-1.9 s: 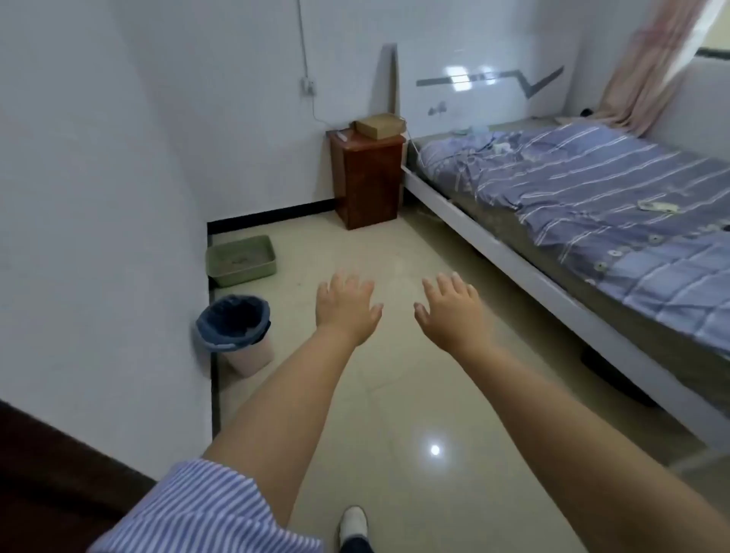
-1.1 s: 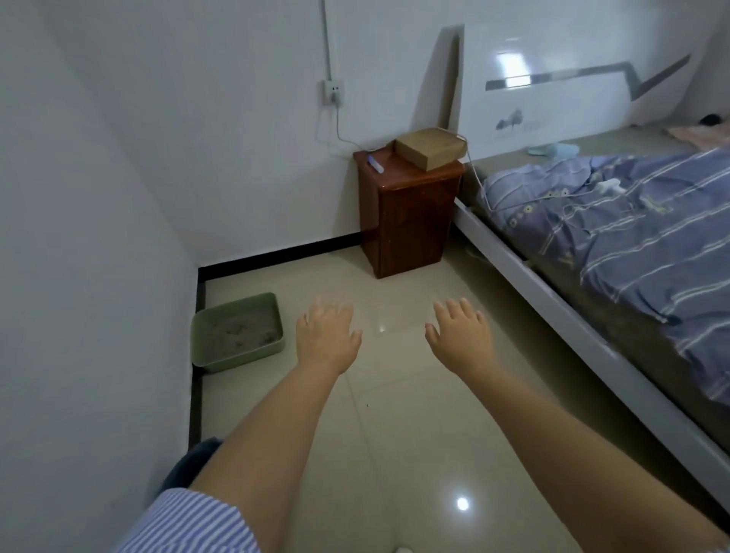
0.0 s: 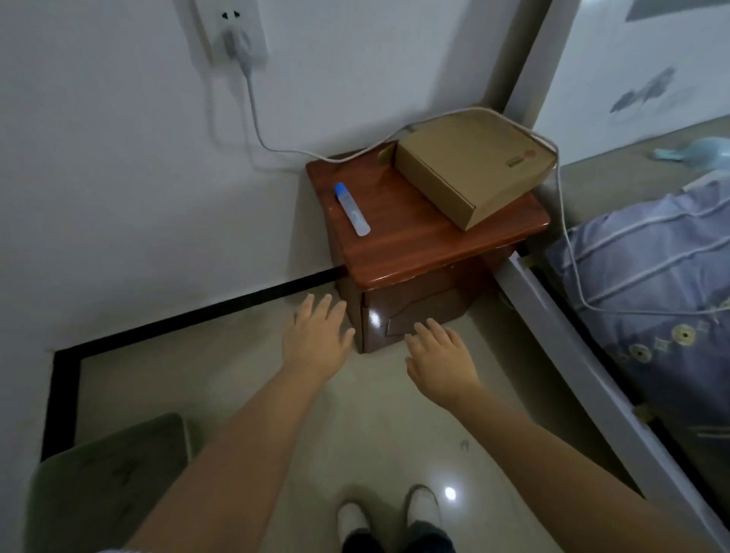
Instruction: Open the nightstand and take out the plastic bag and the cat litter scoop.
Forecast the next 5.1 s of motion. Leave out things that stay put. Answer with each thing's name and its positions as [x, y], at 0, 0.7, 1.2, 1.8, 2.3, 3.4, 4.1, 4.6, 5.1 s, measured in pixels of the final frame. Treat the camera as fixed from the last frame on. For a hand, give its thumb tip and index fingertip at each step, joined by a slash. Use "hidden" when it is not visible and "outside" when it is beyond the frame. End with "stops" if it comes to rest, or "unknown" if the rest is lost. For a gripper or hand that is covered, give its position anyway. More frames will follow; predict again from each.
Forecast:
red-brown nightstand door: [420, 314] [419, 315] [429, 318] [485, 371] [521, 358] [448, 335] stops
translucent plastic bag with red print: hidden hidden hidden [405, 327] [405, 327] [391, 335] [392, 372] [357, 377] [341, 407]
white slotted litter scoop: hidden hidden hidden [409, 277] [409, 277] [409, 277] [405, 281] [404, 282] [380, 361]
left hand: [350, 320]/[342, 289] [350, 279]/[349, 258] [353, 286]/[349, 263] [490, 346]/[517, 340] [498, 338]/[523, 324] [383, 349]/[383, 322] [372, 367]/[381, 347] [344, 370]/[343, 363] [323, 397]/[327, 392]
right hand: [407, 348]/[405, 321] [385, 340]/[376, 323] [379, 339]/[381, 343] [494, 414]/[500, 402] [581, 409]/[604, 398] [407, 334]/[401, 338] [398, 304]/[396, 309] [398, 301]/[400, 298] [397, 389]/[392, 377]

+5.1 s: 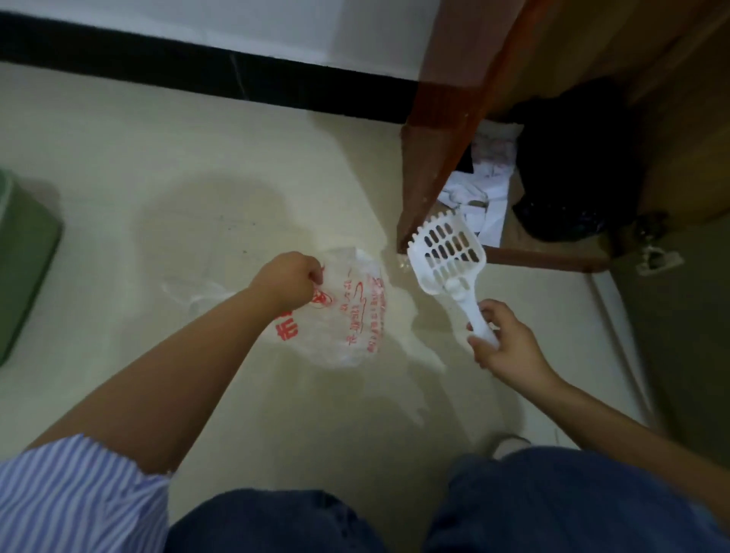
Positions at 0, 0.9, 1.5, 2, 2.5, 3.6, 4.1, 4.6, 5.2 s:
red-brown nightstand door: [684, 342] [684, 342] [684, 342] [684, 342] outside outside [607, 122] hidden hidden
translucent plastic bag with red print: [331, 314] outside outside stops
white slotted litter scoop: [452, 265] outside outside stops
left hand: [303, 278]/[316, 277] outside outside [644, 215]/[664, 151] outside outside [187, 150]/[180, 130] outside outside
right hand: [465, 335]/[465, 307] outside [47, 275]/[53, 234] outside outside outside [288, 168]/[296, 129] outside outside

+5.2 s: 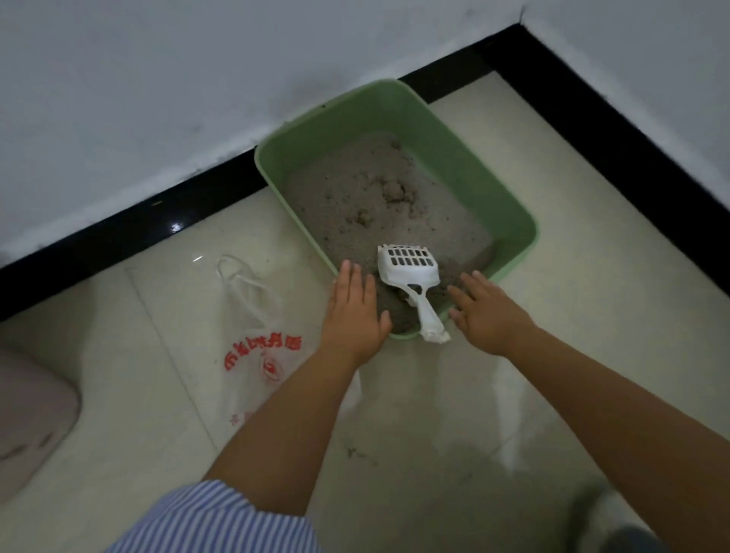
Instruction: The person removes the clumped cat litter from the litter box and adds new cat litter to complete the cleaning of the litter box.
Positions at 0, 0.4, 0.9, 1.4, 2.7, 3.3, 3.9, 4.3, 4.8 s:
translucent plastic bag with red print: [268, 365] [268, 365] [291, 378] [287, 373] [195, 380] [184, 361] [217, 368] [224, 356] [240, 413]
left hand: [385, 306]/[364, 264] [380, 298]/[359, 257] [234, 364]/[197, 347] [202, 343]/[201, 364] [170, 387]/[164, 378] [125, 396]/[153, 386] [147, 426]/[150, 419] [196, 365]/[164, 341] [195, 415]/[205, 426]
right hand: [446, 302]/[447, 277] [406, 242]/[418, 241] [240, 332]/[254, 300] [239, 305]/[236, 318] [253, 387]/[267, 370] [245, 340]/[277, 333] [246, 289]/[263, 315] [232, 334]/[258, 342] [285, 291]/[293, 290]

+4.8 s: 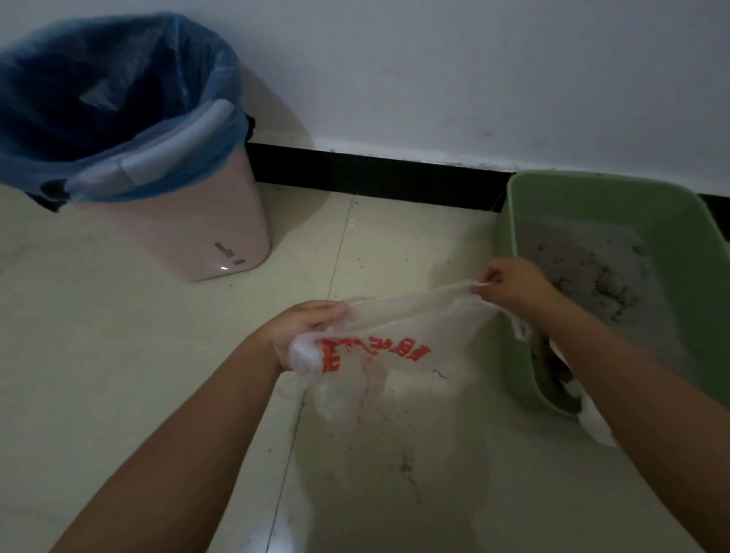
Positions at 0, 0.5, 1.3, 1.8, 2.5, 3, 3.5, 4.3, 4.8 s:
translucent plastic bag with red print: [382, 342] [385, 333] [420, 306] [422, 288] [426, 295] [402, 339] [404, 364] [383, 356] [413, 323]
white slotted litter scoop: [576, 388] [576, 388] [576, 388] [576, 388] [576, 388] [576, 388] [576, 388] [576, 388] [622, 366]
left hand: [369, 310]/[362, 326] [330, 321]/[357, 330] [325, 273]/[334, 290] [322, 248]/[356, 269] [350, 298]/[360, 288] [319, 335]/[326, 345] [356, 337]/[356, 331] [326, 344]/[329, 299] [427, 308]/[424, 273]
right hand: [473, 286]/[478, 291] [498, 257]/[464, 251] [483, 289]/[478, 297] [502, 265]/[487, 280] [514, 244]/[497, 269] [481, 258]/[480, 267] [439, 370]/[407, 348] [416, 355]/[408, 331] [561, 347]/[571, 360]

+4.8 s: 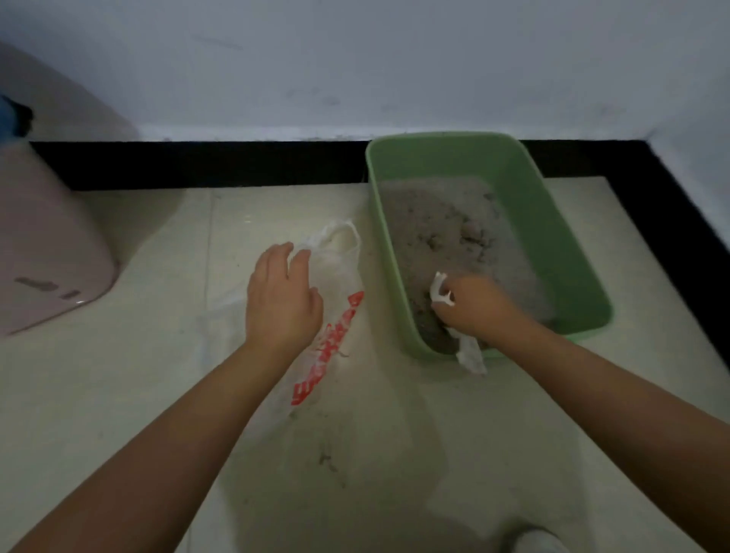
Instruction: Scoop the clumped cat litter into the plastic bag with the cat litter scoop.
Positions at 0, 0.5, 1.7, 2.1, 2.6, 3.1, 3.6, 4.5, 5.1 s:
white slotted litter scoop: [451, 302] [564, 278] [493, 277] [516, 231] [506, 245] [490, 252] [459, 248] [440, 226] [502, 300]
irregular gray litter clump: hidden [454, 297] [451, 294] [495, 241] [486, 248] [462, 261] [439, 246] [339, 305] [280, 339]
left hand: [305, 292]/[294, 256] [416, 306]/[400, 311] [417, 309]/[403, 311] [417, 306]/[401, 308] [440, 302]/[414, 301] [441, 327]/[414, 320] [332, 311]/[312, 292] [337, 295]/[325, 274] [451, 345]/[433, 342]
right hand: [434, 296]/[446, 305] [563, 301]/[576, 296] [485, 307]/[490, 313] [520, 277]/[523, 277] [516, 284]/[519, 284] [504, 293]/[505, 293] [487, 283]/[491, 290] [485, 250]/[490, 251] [521, 320]/[536, 324]

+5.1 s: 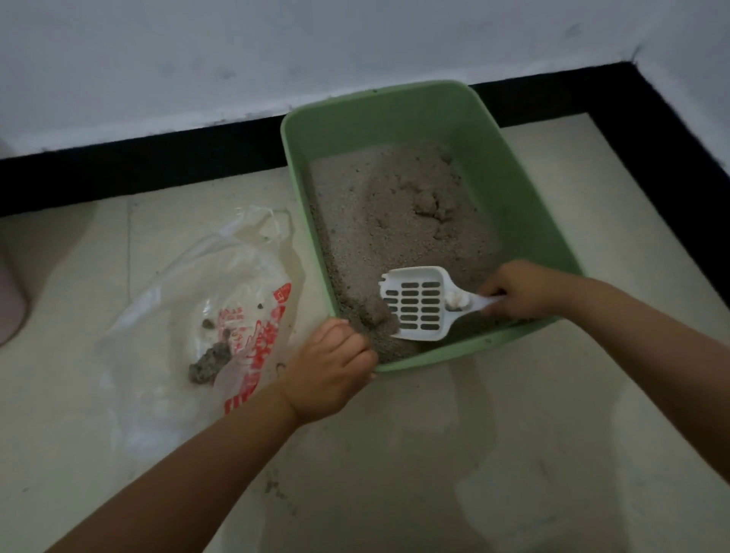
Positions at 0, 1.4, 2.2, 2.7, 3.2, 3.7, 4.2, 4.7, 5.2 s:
translucent plastic bag with red print: [205, 336] [205, 336] [201, 357] [219, 347] [199, 316] stops
white slotted litter scoop: [420, 303] [400, 242] [239, 290] [210, 305] [473, 236] [462, 238] [448, 211] [449, 195] [427, 207]
round gray litter clump: [374, 312] [406, 251] [232, 295] [206, 324] stops
cluster of gray litter clumps: [430, 205] [430, 205] [430, 205] [430, 205] [430, 205] [430, 205] [428, 187] [432, 179] [417, 206]
left hand: [378, 356]/[366, 350] [379, 353]/[361, 353] [130, 349]/[103, 331] [127, 342]/[119, 326] [342, 324]/[333, 309] [345, 305]/[332, 306] stops
right hand: [477, 307]/[493, 310] [455, 277]/[448, 276] [301, 304]/[309, 308] [301, 325]/[317, 338] [507, 253]/[531, 275] [489, 252]/[502, 276] [473, 237]/[479, 246] [478, 233]/[474, 241] [457, 245]/[459, 252]

